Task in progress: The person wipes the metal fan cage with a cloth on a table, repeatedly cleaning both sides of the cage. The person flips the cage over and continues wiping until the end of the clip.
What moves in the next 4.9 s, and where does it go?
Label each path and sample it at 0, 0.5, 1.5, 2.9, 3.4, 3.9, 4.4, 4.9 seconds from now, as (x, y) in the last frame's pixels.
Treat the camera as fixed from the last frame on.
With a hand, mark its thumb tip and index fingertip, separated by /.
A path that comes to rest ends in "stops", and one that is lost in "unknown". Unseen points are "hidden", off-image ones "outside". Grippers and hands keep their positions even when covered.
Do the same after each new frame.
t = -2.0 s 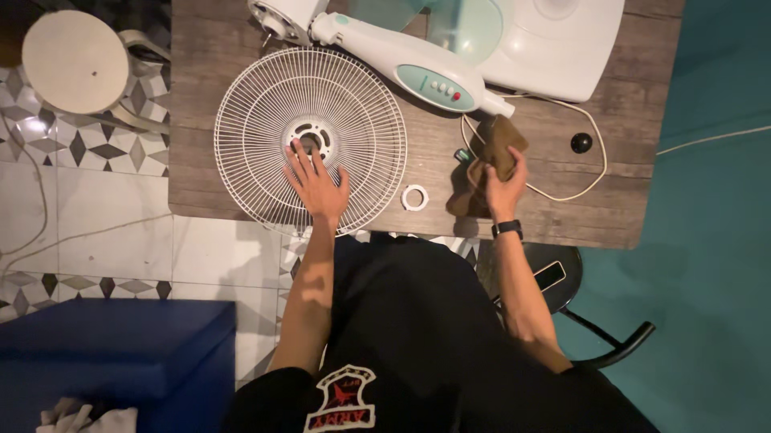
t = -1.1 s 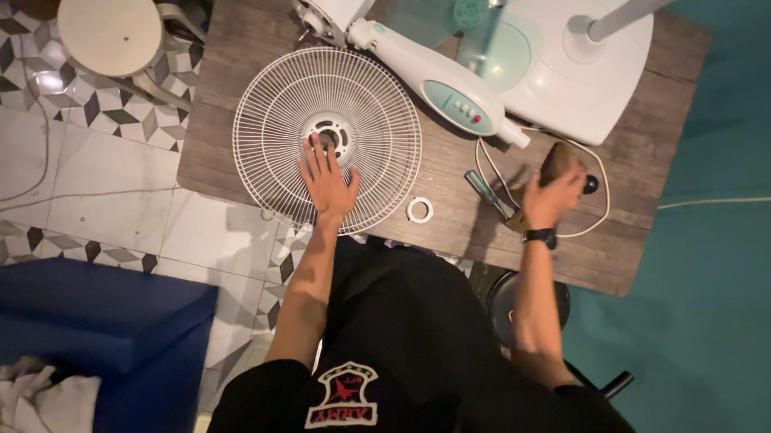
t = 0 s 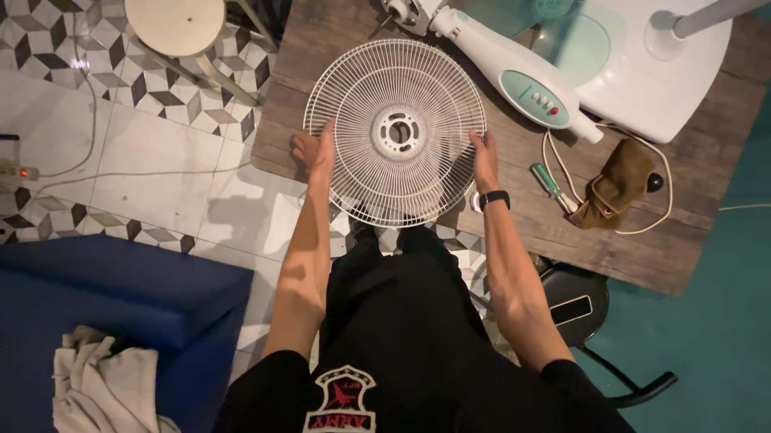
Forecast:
white wire fan cage: (396, 132) (395, 139) (418, 140) (403, 137) (405, 141) (391, 133) (394, 137) (391, 129)
brown cloth: (616, 184) (616, 184) (616, 184) (616, 184) (616, 184) (630, 174) (635, 178) (667, 179)
left hand: (333, 122)/(306, 131) (331, 121)/(298, 128) (282, 96)/(271, 77) (320, 129)/(311, 104) (355, 154)/(328, 113) (412, 179)/(390, 136) (416, 178)/(396, 140) (410, 170)/(391, 131)
right hand: (473, 131)/(481, 127) (488, 131)/(485, 134) (579, 127)/(560, 121) (481, 150)/(490, 142) (491, 157)/(519, 145) (591, 186)/(638, 181) (604, 190)/(643, 179) (628, 197)/(674, 187)

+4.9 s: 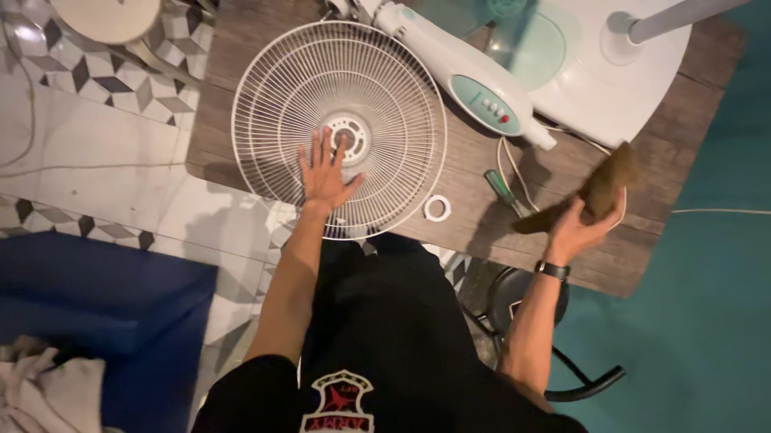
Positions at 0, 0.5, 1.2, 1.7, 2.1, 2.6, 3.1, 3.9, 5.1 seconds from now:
white wire fan cage: (342, 133) (346, 148) (349, 147) (349, 148) stops
brown cloth: (598, 190) (382, 119) (377, 105) (371, 105) (375, 110) (374, 112) (370, 114) (327, 127) (277, 71)
left hand: (364, 175)/(343, 135) (348, 158)/(329, 119) (346, 156)/(334, 119) (347, 158)/(336, 120) (347, 158)/(337, 120) (347, 158)/(336, 121) (347, 158)/(337, 121) (348, 155)/(335, 135) (309, 110)/(309, 74)
right hand: (578, 201)/(620, 190) (400, 147)/(423, 120) (405, 149)/(412, 113) (396, 150)/(408, 116) (401, 149)/(412, 118) (395, 149)/(410, 122) (392, 152)/(409, 123) (374, 144)/(394, 127) (380, 145)/(401, 120)

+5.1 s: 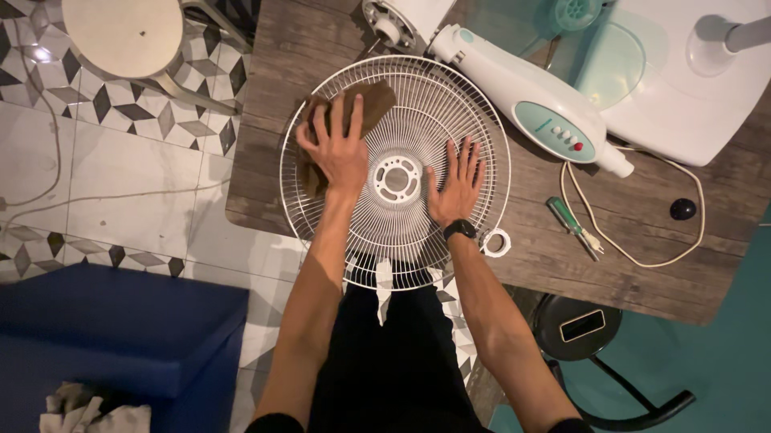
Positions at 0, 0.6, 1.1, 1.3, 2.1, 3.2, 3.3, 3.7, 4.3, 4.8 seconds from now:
brown cloth: (343, 123) (337, 107) (346, 120) (341, 105) (340, 129) (350, 177) (376, 197) (338, 167) (349, 184) (338, 176)
left hand: (353, 132)/(357, 94) (329, 118)/(347, 79) (350, 138)/(357, 103) (335, 121)/(356, 86) (357, 150)/(340, 119) (369, 193)/(353, 163) (384, 214)/(377, 183) (359, 190)/(336, 159) (368, 206)/(346, 173) (353, 198)/(331, 167)

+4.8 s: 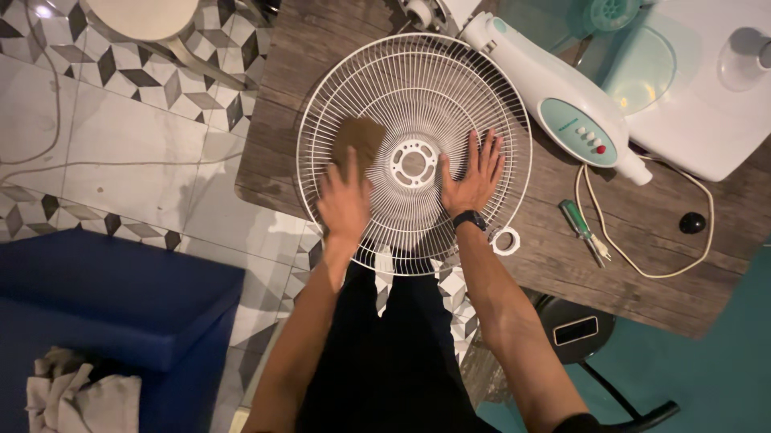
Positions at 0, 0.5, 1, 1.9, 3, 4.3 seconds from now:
brown cloth: (353, 156) (360, 159) (363, 159) (400, 206) (444, 191) (459, 187)
left hand: (366, 180)/(347, 147) (363, 188)/(349, 151) (369, 185)/(355, 146) (408, 235)/(401, 198) (398, 203)/(382, 150) (404, 215)/(384, 151)
right hand: (441, 155)/(475, 128) (444, 157)/(480, 135) (447, 160)/(486, 146) (451, 158)/(486, 142) (437, 216)/(445, 189) (434, 223)/(460, 179)

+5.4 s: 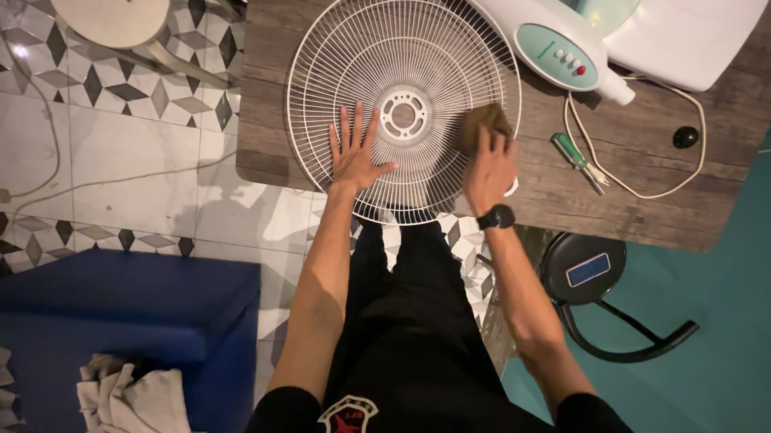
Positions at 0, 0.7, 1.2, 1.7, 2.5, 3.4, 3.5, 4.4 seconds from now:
brown cloth: (484, 129) (460, 162) (453, 163) (437, 174) (475, 137) (500, 112) (486, 115) (486, 107)
right hand: (478, 161)/(480, 131) (452, 178)/(461, 149) (446, 185)/(452, 152) (433, 202)/(439, 166) (465, 163)/(473, 125) (476, 142)/(502, 98) (465, 141)/(489, 96) (473, 138)/(485, 94)

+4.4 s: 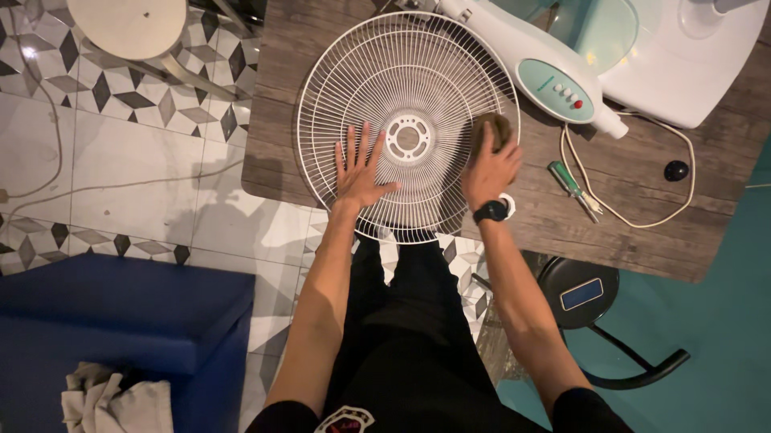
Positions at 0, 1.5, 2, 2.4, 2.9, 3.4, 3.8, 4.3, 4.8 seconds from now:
brown cloth: (489, 135) (466, 96) (459, 86) (457, 66) (453, 58) (437, 66) (436, 52) (434, 60) (427, 54)
left hand: (402, 192)/(380, 133) (403, 144)/(364, 109) stops
right hand: (475, 164)/(488, 123) (452, 118)/(465, 80) (445, 111)/(456, 71) (445, 90)/(454, 53) (442, 89)/(450, 48) (428, 99)/(437, 61) (432, 87)/(438, 47) (426, 90)/(438, 54) (420, 84)/(429, 50)

